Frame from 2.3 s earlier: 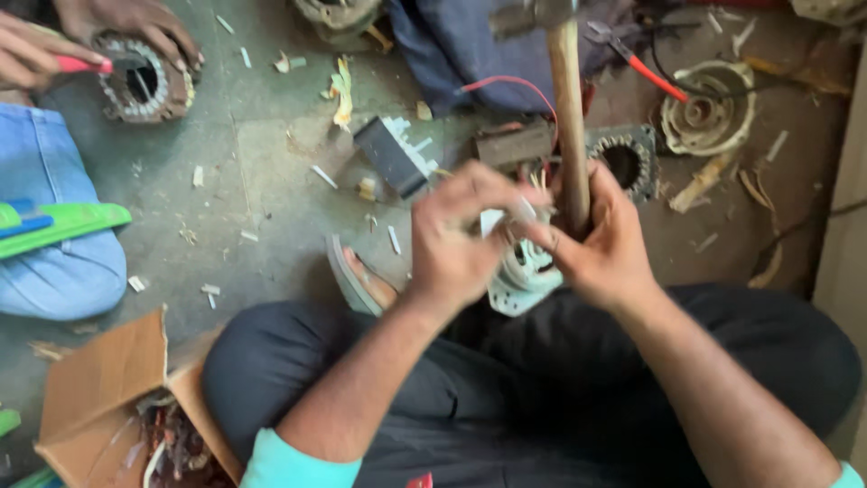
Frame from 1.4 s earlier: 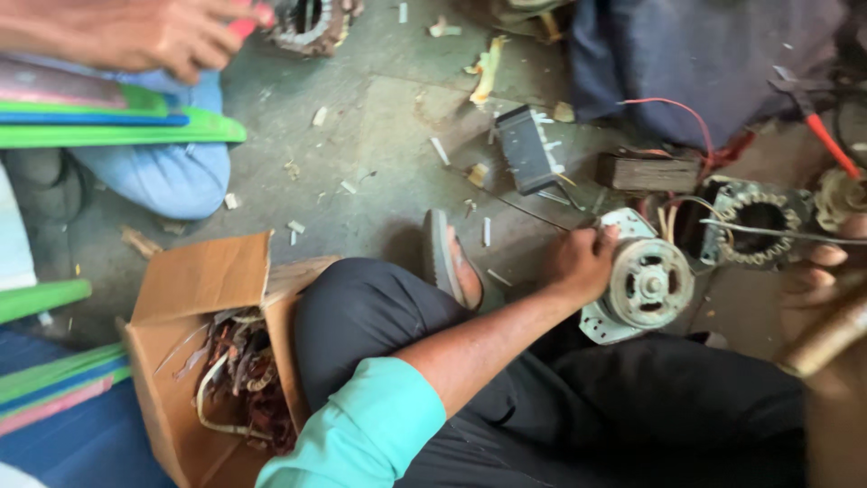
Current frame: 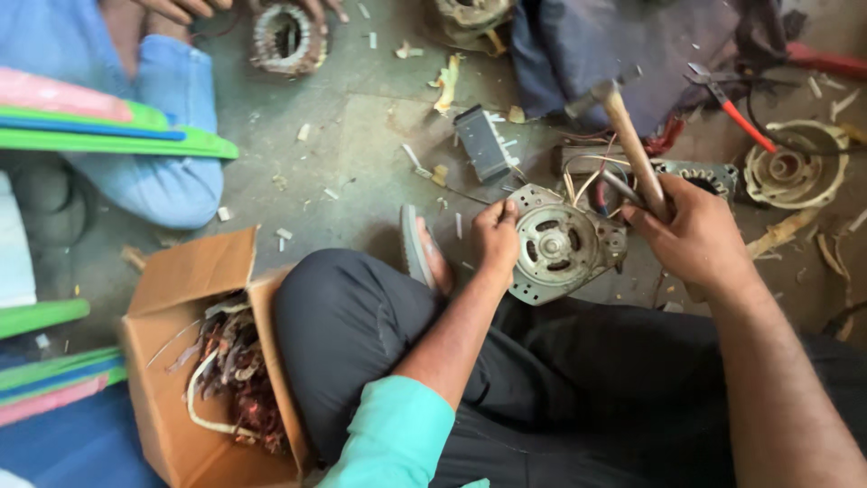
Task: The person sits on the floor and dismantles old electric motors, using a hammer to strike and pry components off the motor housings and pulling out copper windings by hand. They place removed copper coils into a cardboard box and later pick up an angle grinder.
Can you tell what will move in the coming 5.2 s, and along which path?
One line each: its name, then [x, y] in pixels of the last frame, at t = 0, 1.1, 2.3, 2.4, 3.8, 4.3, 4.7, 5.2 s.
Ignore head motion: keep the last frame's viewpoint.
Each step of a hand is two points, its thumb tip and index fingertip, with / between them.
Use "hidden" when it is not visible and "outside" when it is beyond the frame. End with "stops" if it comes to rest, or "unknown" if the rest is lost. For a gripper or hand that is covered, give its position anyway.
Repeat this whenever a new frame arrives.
wooden-handled hammer: [639, 163] [607, 187] [558, 123] [576, 128] [729, 116] [672, 144] [658, 144] [674, 129]
silver motor with pale blue mounting plate and wires: [555, 245] [550, 244] [320, 141] [329, 140] [372, 130] [371, 125] stops
short steel punch: [622, 188] hidden hidden hidden [699, 126] [647, 159] [643, 160] [661, 156]
left hand: [514, 202]/[520, 203] [567, 297]/[494, 178] [357, 141]/[254, 117] [366, 142]/[264, 109] [408, 160]/[318, 93] [409, 140]/[323, 103] [409, 134]/[324, 111] [407, 127]/[325, 104]
right hand: [626, 215]/[644, 202] [580, 246]/[607, 227] [530, 186]/[576, 146] [546, 192]/[590, 149] [691, 153]/[708, 143] [641, 177]/[658, 183] [633, 184]/[643, 187] [643, 173]/[652, 158]

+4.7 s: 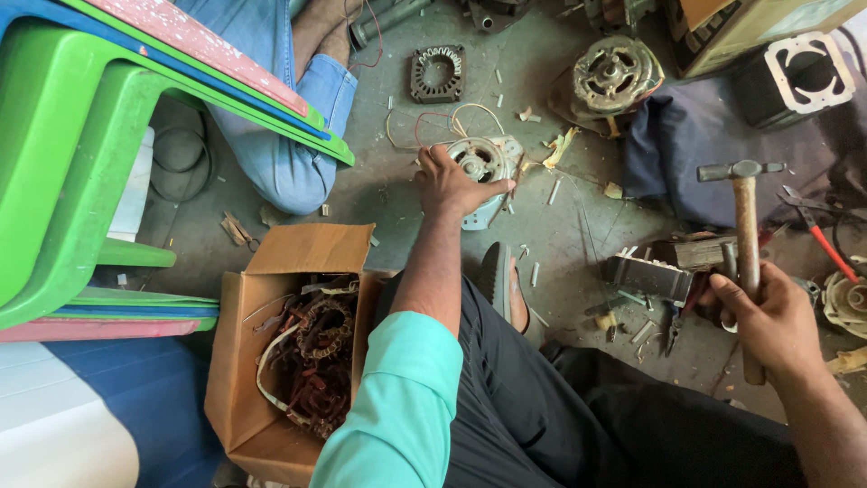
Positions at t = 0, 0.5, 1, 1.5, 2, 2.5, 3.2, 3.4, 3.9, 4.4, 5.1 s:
wooden-handled hammer: [748, 251] [768, 241] [747, 246] [751, 248] [750, 250] [753, 246] [756, 242] [761, 240] [774, 239] [774, 235] [790, 235]
short steel punch: [730, 262] [750, 262] [732, 268] [734, 265] [735, 266] [738, 268] [742, 267] [744, 267] [752, 280] [751, 279] [764, 271]
left hand: [510, 186]/[440, 149] [509, 180]/[440, 144] [483, 200]/[442, 134] [484, 187]/[444, 134] [493, 185]/[451, 123] [473, 167]/[442, 117] [466, 168]/[441, 124] [466, 171]/[440, 127] [463, 175]/[448, 124] [465, 171]/[433, 127] [470, 168]/[440, 126]
right hand: [716, 281]/[725, 286] [731, 274]/[739, 262] [714, 281]/[729, 273] [714, 281]/[733, 273] [713, 282]/[729, 270] [716, 283]/[737, 274] [720, 280]/[736, 278] [721, 281]/[739, 269] [729, 280]/[738, 265] [729, 277]/[740, 264] [736, 277]/[752, 272]

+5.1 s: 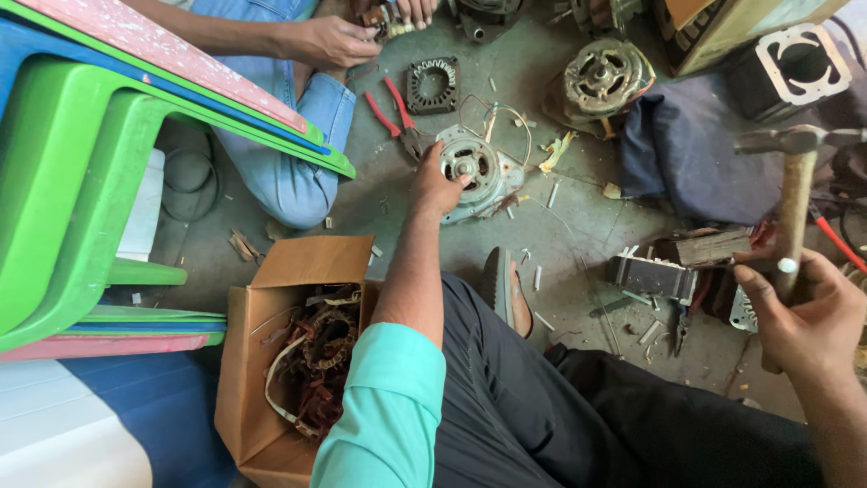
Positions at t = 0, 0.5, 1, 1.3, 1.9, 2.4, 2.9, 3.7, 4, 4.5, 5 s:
wooden-handled hammer: [793, 228] [796, 227] [790, 229] [788, 227] [779, 228] [644, 264] [784, 276] [774, 271] [767, 272] [752, 273] [743, 272]
silver motor with pale blue mounting plate and wires: [471, 174] [473, 172] [471, 172] [470, 172] [470, 170] [463, 145] stops
short steel punch: [769, 266] [772, 256] [768, 257] [766, 257] [758, 260] [604, 292] [443, 175] [420, 200] [411, 198] [429, 191] [464, 172]
left hand: [469, 176]/[438, 137] [471, 176]/[441, 138] [471, 174]/[438, 137] [471, 173]/[436, 136] [466, 175]/[417, 150] [639, 320]/[615, 286] [456, 169]/[454, 166] [436, 195]/[424, 195] [427, 194]/[415, 194] [446, 190]/[431, 186] [488, 171]/[467, 151]
right hand: [740, 273]/[757, 268] [747, 271]/[771, 270] [742, 269]/[769, 267] [743, 269]/[770, 264] [736, 273]/[759, 263] [614, 305]/[639, 280] [712, 315]/[744, 311] [712, 306]/[738, 302] [707, 305]/[733, 298] [698, 307]/[721, 296] [693, 309]/[714, 297]

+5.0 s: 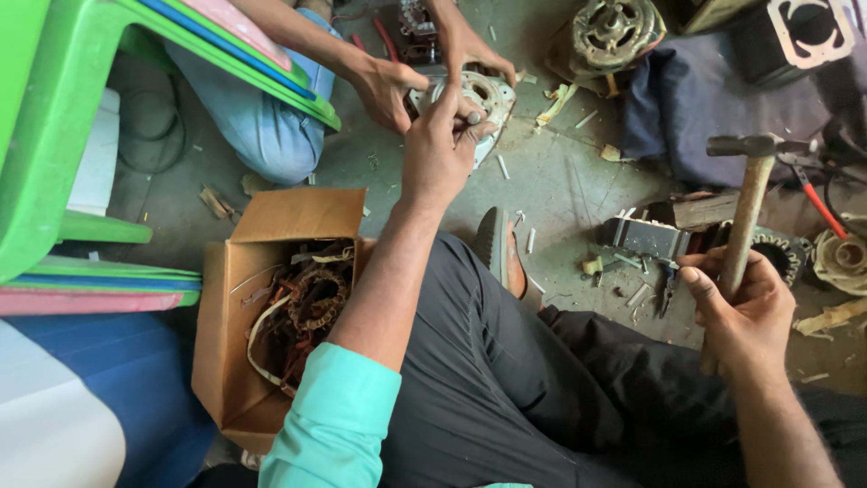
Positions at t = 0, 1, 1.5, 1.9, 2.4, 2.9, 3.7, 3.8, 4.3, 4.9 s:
wooden-handled hammer: [741, 233] [723, 238] [717, 238] [709, 242] [666, 244] [647, 255] [629, 197] [596, 147] [523, 48] hidden
short steel punch: [466, 122] [449, 106] [454, 109] [462, 104] [442, 72] [447, 54] [458, 58] [466, 59] [477, 63] [480, 66]
left hand: [491, 122]/[471, 98] [473, 104]/[451, 100] [475, 107]/[454, 91] [486, 102]/[464, 89] [460, 78]/[449, 67] [477, 65]/[445, 58] [477, 68]/[463, 60] [481, 72]/[470, 66] [489, 74]/[480, 67] [489, 76]/[482, 68]
right hand: [689, 269]/[709, 258] [674, 273]/[692, 260] [670, 273]/[689, 259] [665, 278]/[680, 264] [660, 300]/[654, 258] [646, 299]/[644, 260] [627, 265]/[638, 220] [604, 214]/[616, 163] [560, 120]/[549, 44] [684, 174]/[710, 100]

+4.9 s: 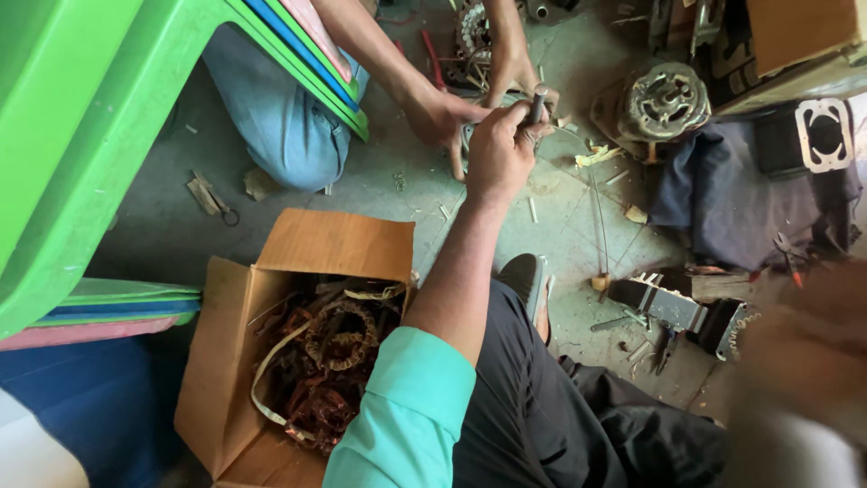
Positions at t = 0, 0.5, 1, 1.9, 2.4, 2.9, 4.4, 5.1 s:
wooden-handled hammer: hidden hidden hidden outside hidden hidden [823, 315] [758, 313]
left hand: [544, 121]/[537, 110] [539, 125]/[536, 115] [541, 123]/[539, 117] [546, 127]/[548, 118] [542, 123]/[553, 96] [549, 118]/[549, 104] [548, 113]/[551, 96] [558, 105]/[553, 89]
right hand: [808, 304]/[850, 242] [841, 289]/[865, 222] [807, 258]/[815, 201] outside/[852, 195] outside [759, 169]/[753, 192] [781, 394]/[788, 346] [729, 376]/[737, 340]

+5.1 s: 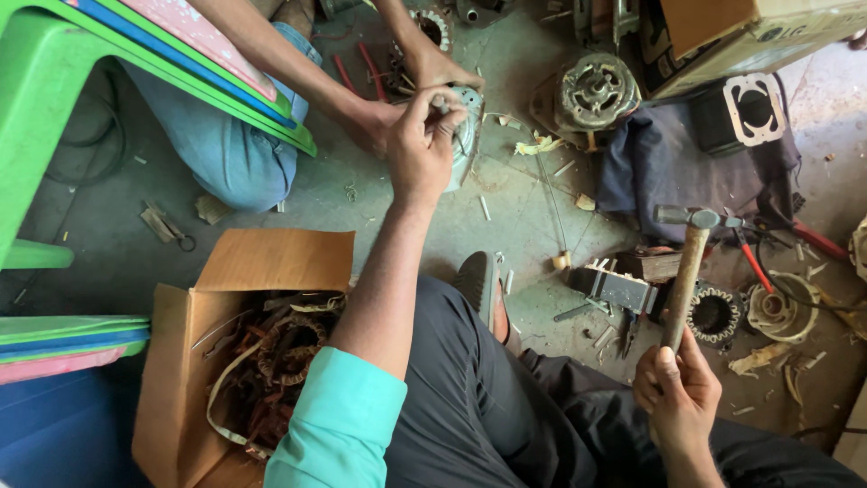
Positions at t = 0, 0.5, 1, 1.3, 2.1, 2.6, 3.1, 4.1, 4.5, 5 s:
wooden-handled hammer: [684, 287] [673, 286] [674, 287] [672, 288] [661, 288] [654, 289] [704, 297] outside [837, 299] [774, 306]
silver motor with pale blue mounting plate and wires: [454, 129] [454, 129] [454, 129] [454, 129] [454, 129] [454, 129] [454, 129] [419, 130] [408, 174] [391, 173]
short steel punch: [439, 107] [468, 110] [484, 121] [481, 114] [473, 114] [478, 109] [569, 212] outside [806, 311] [746, 315]
left hand: [462, 108]/[453, 94] [465, 123]/[486, 86] [482, 131]/[500, 120] [487, 126]/[497, 116] [499, 122]/[486, 107] [490, 113]/[488, 112] [602, 204]/[592, 208] [443, 183]/[398, 112] [426, 174]/[371, 135] [396, 165]/[369, 160]
right hand: [664, 352]/[669, 315] [657, 349]/[660, 313] [657, 350]/[660, 314] [658, 350]/[662, 313] [647, 348]/[649, 313] [644, 349]/[649, 313] [666, 356]/[668, 344] outside [815, 357]/[844, 351] [777, 357]/[798, 347]

